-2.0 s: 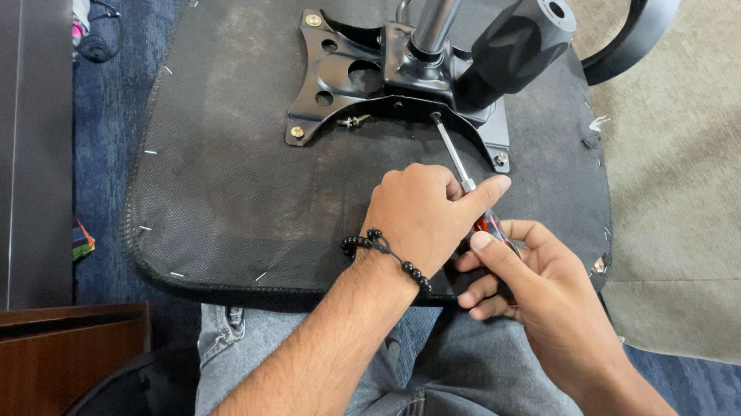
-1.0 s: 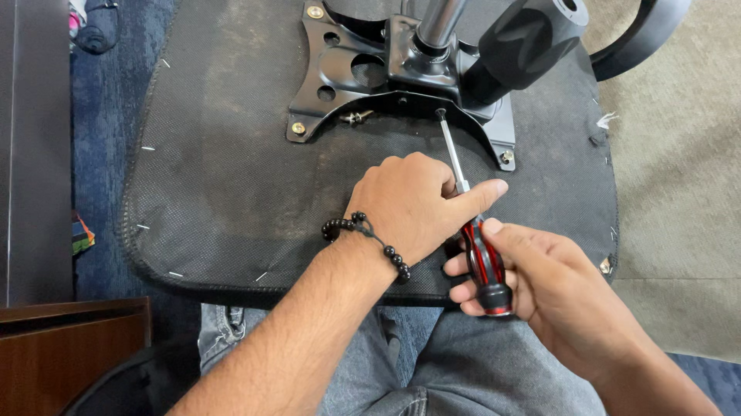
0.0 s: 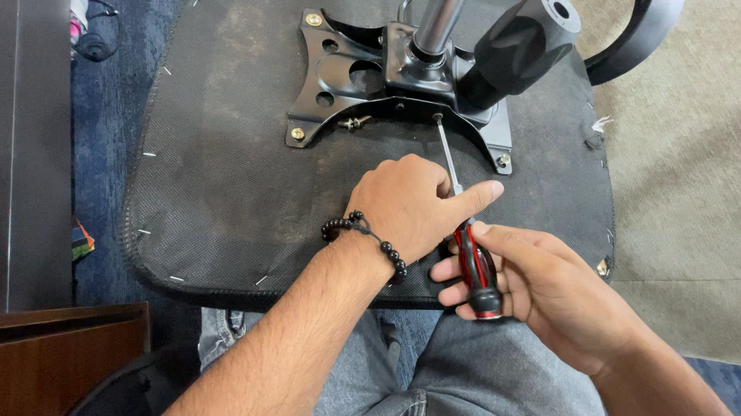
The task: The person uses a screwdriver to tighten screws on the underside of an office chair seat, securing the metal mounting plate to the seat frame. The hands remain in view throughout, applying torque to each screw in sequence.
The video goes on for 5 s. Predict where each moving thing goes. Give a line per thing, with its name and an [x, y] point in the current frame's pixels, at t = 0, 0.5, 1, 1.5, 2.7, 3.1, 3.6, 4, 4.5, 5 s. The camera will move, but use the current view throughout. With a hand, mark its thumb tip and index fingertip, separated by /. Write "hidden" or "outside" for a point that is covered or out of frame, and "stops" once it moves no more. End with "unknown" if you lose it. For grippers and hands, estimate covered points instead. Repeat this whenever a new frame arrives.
red and black screwdriver: [465, 224] [473, 222] [468, 222] [468, 223] [476, 216] [486, 214] [476, 218] [486, 215] [482, 215] [478, 215]
left hand: [495, 194]/[437, 232] [500, 203]/[439, 235] [499, 197]/[438, 234] [501, 194]/[443, 235] [493, 163]/[441, 211] [504, 178]/[441, 234] [502, 186]/[443, 229] [509, 189]/[446, 240] [504, 185]/[450, 236] [504, 179]/[450, 234]
right hand: [484, 225]/[448, 253] [495, 232]/[459, 248] [488, 222]/[444, 246] [460, 235]/[459, 260] [491, 224]/[470, 248] [511, 197]/[472, 230] [498, 211]/[457, 244] [512, 219]/[469, 240] [511, 212]/[466, 242] [509, 214]/[459, 247]

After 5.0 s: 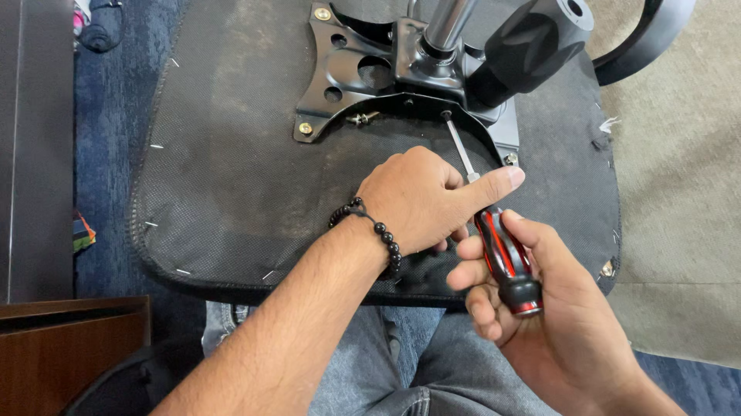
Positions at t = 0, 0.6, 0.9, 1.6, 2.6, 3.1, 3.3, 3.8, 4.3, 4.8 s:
left hand: [514, 179]/[457, 234] [511, 181]/[447, 232] [509, 188]/[442, 232] [505, 182]/[443, 224] [505, 170]/[452, 223] [508, 178]/[505, 250] [502, 181]/[502, 238] [506, 180]/[504, 230] [505, 186]/[500, 229] [503, 189]/[513, 228]
right hand: [518, 214]/[466, 247] [515, 219]/[459, 260] [486, 229]/[474, 266] [489, 233]/[464, 248] [505, 218]/[456, 240] [520, 216]/[496, 259] [519, 219]/[485, 254] [520, 224]/[487, 241] [524, 225]/[490, 250] [528, 225]/[486, 254]

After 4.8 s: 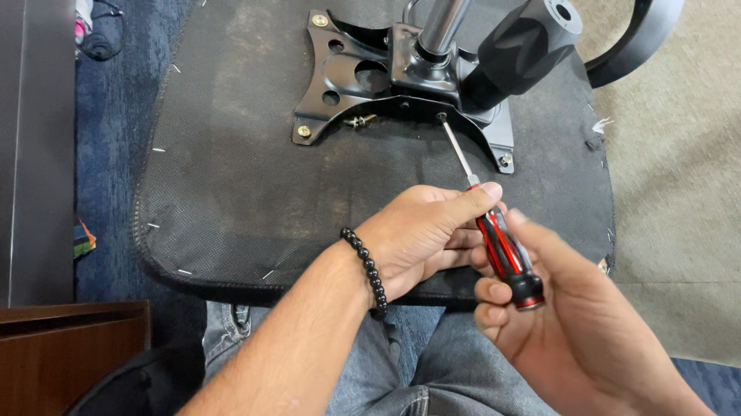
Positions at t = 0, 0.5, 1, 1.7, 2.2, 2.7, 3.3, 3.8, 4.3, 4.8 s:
left hand: [497, 186]/[507, 224] [500, 190]/[507, 221] [493, 185]/[502, 216] [501, 184]/[499, 223] [510, 179]/[505, 225] [509, 178]/[501, 221] [502, 185]/[494, 226] stops
right hand: [522, 221]/[483, 250] [509, 224]/[483, 243] [509, 217]/[472, 238] [504, 234]/[487, 251] [512, 225]/[489, 255] [511, 225]/[482, 259] [488, 245]/[480, 261] [498, 237]/[491, 264] [494, 248]/[493, 262] [498, 234]/[491, 258]

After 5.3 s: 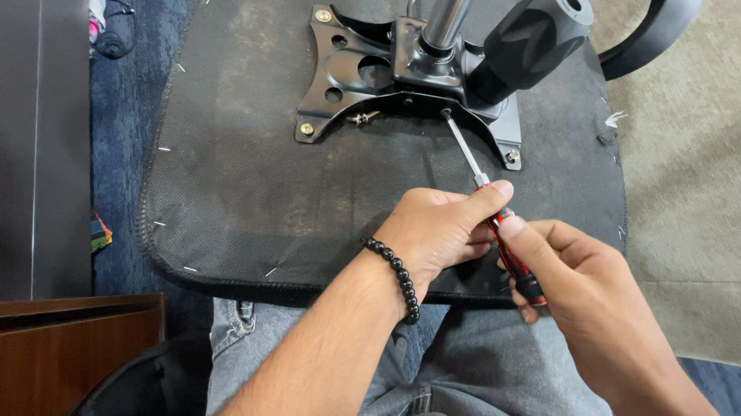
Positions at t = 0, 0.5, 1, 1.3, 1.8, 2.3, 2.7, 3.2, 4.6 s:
red and black screwdriver: [496, 214] [491, 209] [492, 211] [495, 208] [484, 209] [481, 210] [482, 210] [487, 213] [488, 213]
left hand: [501, 186]/[504, 222] [501, 185]/[502, 219] [504, 183]/[500, 223] [504, 180]/[513, 219] [498, 173]/[506, 217] [491, 169]/[504, 220] [491, 176]/[492, 217] [491, 184]/[503, 218] [496, 179]/[500, 232]
right hand: [517, 225]/[500, 258] [515, 229]/[501, 256] [512, 229]/[502, 252] [533, 220]/[492, 254] [512, 208]/[477, 243] [510, 214]/[471, 254] [507, 230]/[494, 262] [518, 225]/[482, 251] [520, 218]/[485, 250]

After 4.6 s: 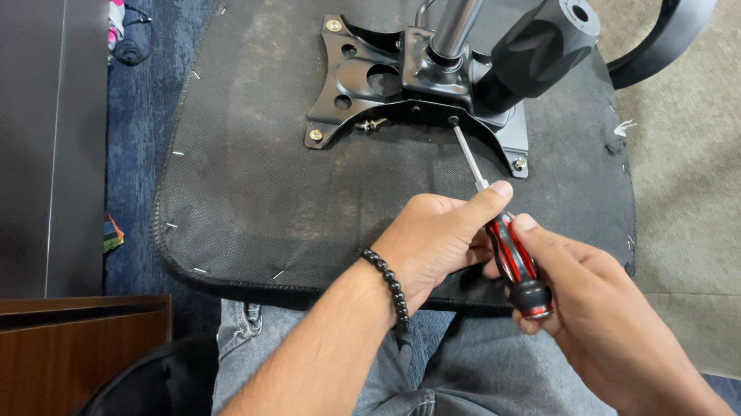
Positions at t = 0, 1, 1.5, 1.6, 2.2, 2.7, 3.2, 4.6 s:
red and black screwdriver: [496, 218] [488, 216] [497, 212] [495, 214] [490, 219] [476, 216] stops
left hand: [504, 185]/[508, 238] [503, 168]/[519, 230] [503, 175]/[510, 227] [501, 184]/[510, 221] [502, 187]/[510, 220] [493, 175]/[508, 214] [509, 171]/[516, 235] [501, 175]/[460, 236]
right hand: [528, 224]/[493, 255] [518, 222]/[481, 258] [530, 223]/[497, 258] [521, 222]/[489, 262] [508, 240]/[499, 268] [501, 222]/[464, 263] [505, 218]/[467, 255] [510, 226]/[474, 265]

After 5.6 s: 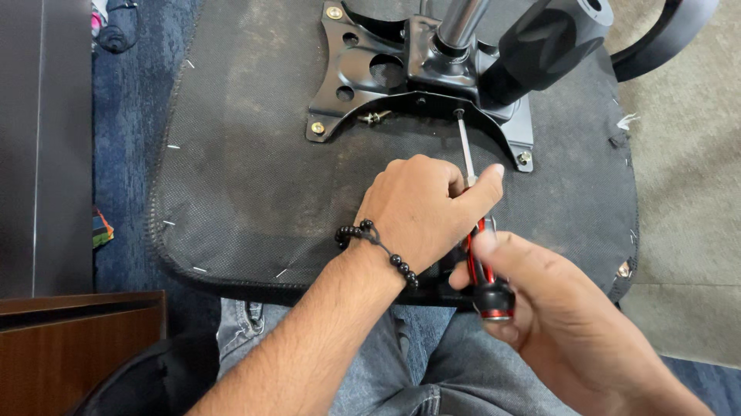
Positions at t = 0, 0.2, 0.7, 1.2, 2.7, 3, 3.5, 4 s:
red and black screwdriver: [479, 216] [485, 215] [478, 214] [484, 215] [500, 210] [487, 205] stops
left hand: [505, 173]/[460, 225] [505, 175]/[453, 230] [503, 178]/[442, 233] [511, 179]/[452, 234] [508, 178]/[458, 252] [512, 204]/[452, 268] [557, 328]/[471, 256] [542, 322]/[464, 263]
right hand: [495, 240]/[469, 264] [508, 222]/[470, 248] [504, 221]/[473, 250] [511, 219]/[463, 249] [529, 213]/[485, 257] [513, 207]/[466, 245] [527, 204]/[469, 253] [524, 197]/[465, 232]

